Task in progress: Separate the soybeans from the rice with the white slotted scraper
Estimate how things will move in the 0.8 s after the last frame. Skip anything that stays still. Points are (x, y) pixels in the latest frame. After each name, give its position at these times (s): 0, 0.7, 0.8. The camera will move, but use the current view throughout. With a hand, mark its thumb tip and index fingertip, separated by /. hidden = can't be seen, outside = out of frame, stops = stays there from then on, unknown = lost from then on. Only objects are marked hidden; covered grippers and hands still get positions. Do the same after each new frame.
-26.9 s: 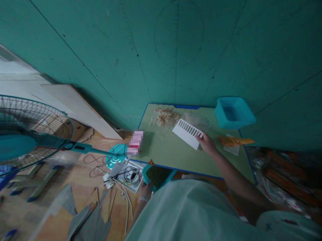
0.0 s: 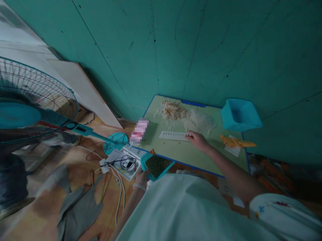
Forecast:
white slotted scraper: (175, 136) (195, 140) (194, 141)
right hand: (186, 136)/(186, 135) (205, 144)/(205, 144) (204, 145)/(205, 144)

